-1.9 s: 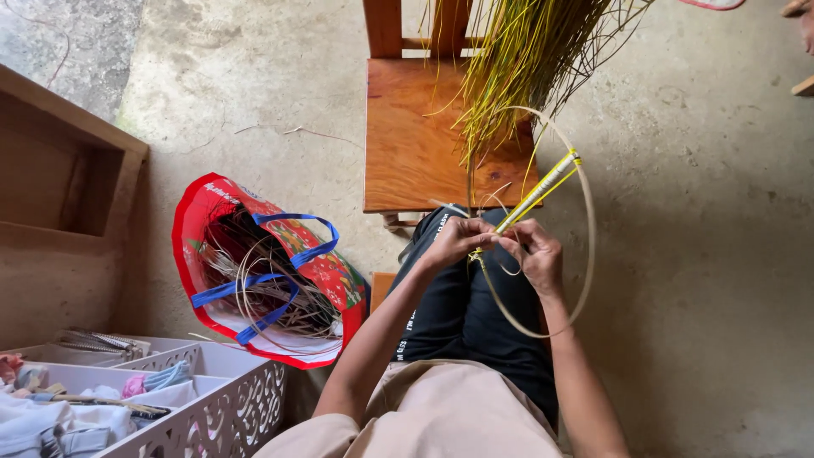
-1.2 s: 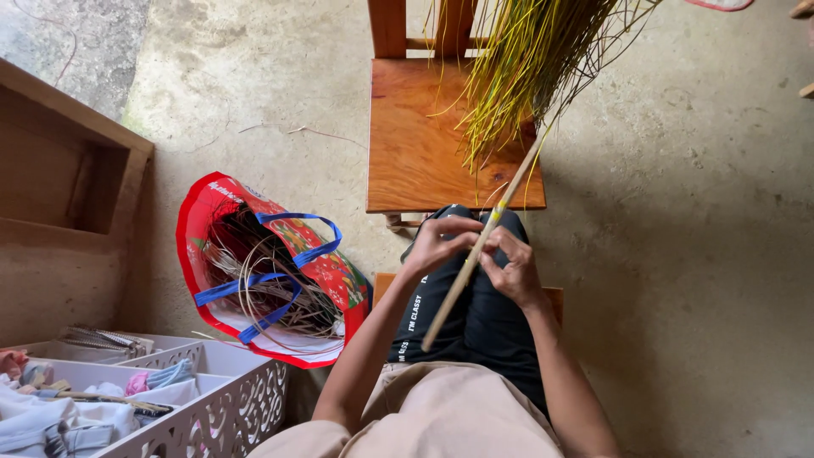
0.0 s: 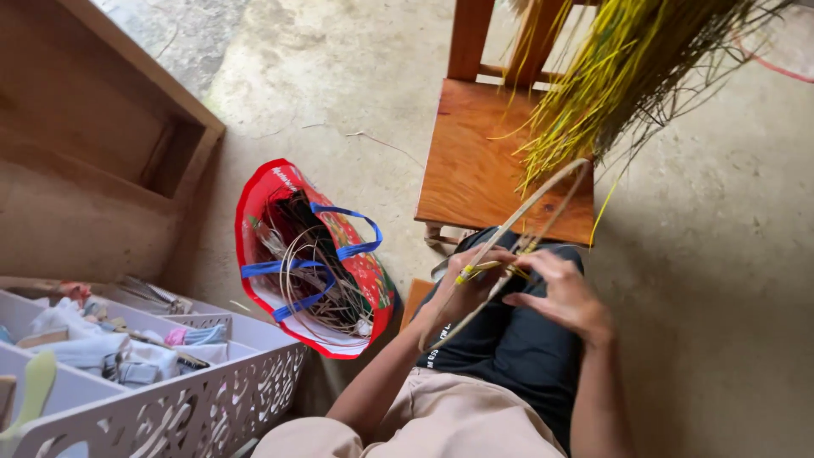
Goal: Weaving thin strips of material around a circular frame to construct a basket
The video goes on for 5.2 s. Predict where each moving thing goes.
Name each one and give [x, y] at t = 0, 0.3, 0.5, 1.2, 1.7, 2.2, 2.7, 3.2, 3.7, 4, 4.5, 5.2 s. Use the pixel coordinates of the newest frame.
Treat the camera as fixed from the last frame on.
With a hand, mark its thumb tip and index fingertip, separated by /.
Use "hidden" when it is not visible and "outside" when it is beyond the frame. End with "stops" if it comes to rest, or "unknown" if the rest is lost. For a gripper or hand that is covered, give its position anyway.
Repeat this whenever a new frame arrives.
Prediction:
circular basket frame with central rib: [496, 261] [478, 254] [473, 251] [469, 264] [525, 292] [530, 310] [532, 315] [522, 316] [516, 312] [521, 309] [524, 303] [529, 304]
yellow weaving strip: hidden hidden hidden hidden [644, 254] [599, 258] [544, 288] [587, 260] [537, 259] [593, 287] [586, 244] [597, 253]
left hand: [503, 265]/[516, 260] [484, 261]/[496, 251] [486, 256]/[491, 246] [481, 261]/[484, 250] [425, 279]/[431, 265] [527, 299]/[544, 277] [525, 309]/[532, 308] [523, 308]/[527, 305] [516, 301]/[513, 298] [520, 303]/[518, 301] [546, 261]/[553, 257] [549, 251]/[550, 251]
right hand: [506, 298]/[512, 267] [501, 271]/[499, 279] [517, 264]/[515, 273] [542, 252]/[549, 252] [586, 245]/[589, 246] [557, 257]/[562, 260] [563, 256]/[567, 256] [568, 246]/[577, 231] [515, 307]/[519, 295] [552, 269]/[557, 270] [546, 251]/[549, 255] [555, 257]/[558, 259]

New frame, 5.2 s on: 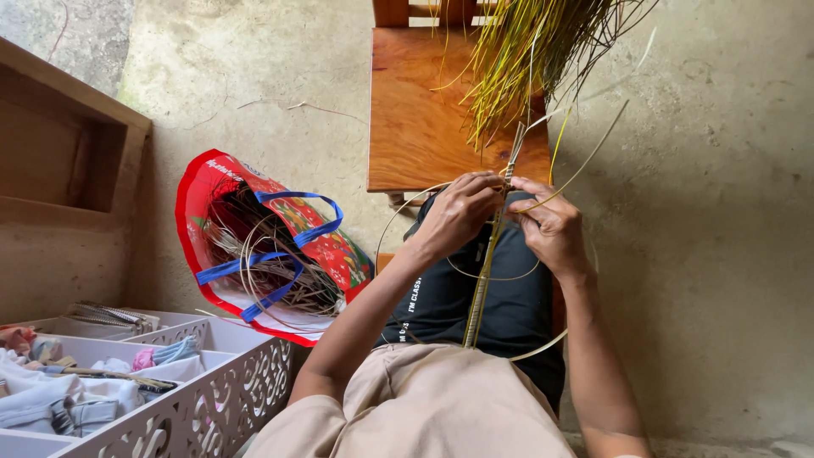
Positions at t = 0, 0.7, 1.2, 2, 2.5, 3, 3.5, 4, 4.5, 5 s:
circular basket frame with central rib: [487, 263] [500, 218] [482, 222] [473, 232] [474, 240] [473, 242] [472, 243] [476, 243] stops
yellow weaving strip: [547, 198] [524, 122] [512, 274] [462, 266] [496, 272] [479, 297] [470, 334] [483, 323] stops
left hand: [499, 205]/[500, 205] [512, 124]/[510, 130] [482, 266]/[488, 267] [478, 301]/[484, 295] [477, 304]/[474, 300] [473, 313]/[472, 311] [475, 313]/[474, 314] [460, 306]/[459, 306] [471, 312]/[468, 316] [474, 300]/[469, 308]
right hand: [507, 209]/[509, 212] [522, 131]/[522, 140] [502, 261]/[497, 261] [480, 294]/[482, 304] [477, 311]/[478, 313] [477, 307]/[478, 303] [472, 315]/[477, 323] [480, 328]/[489, 332] [488, 325]/[488, 333] [486, 326]/[490, 335]

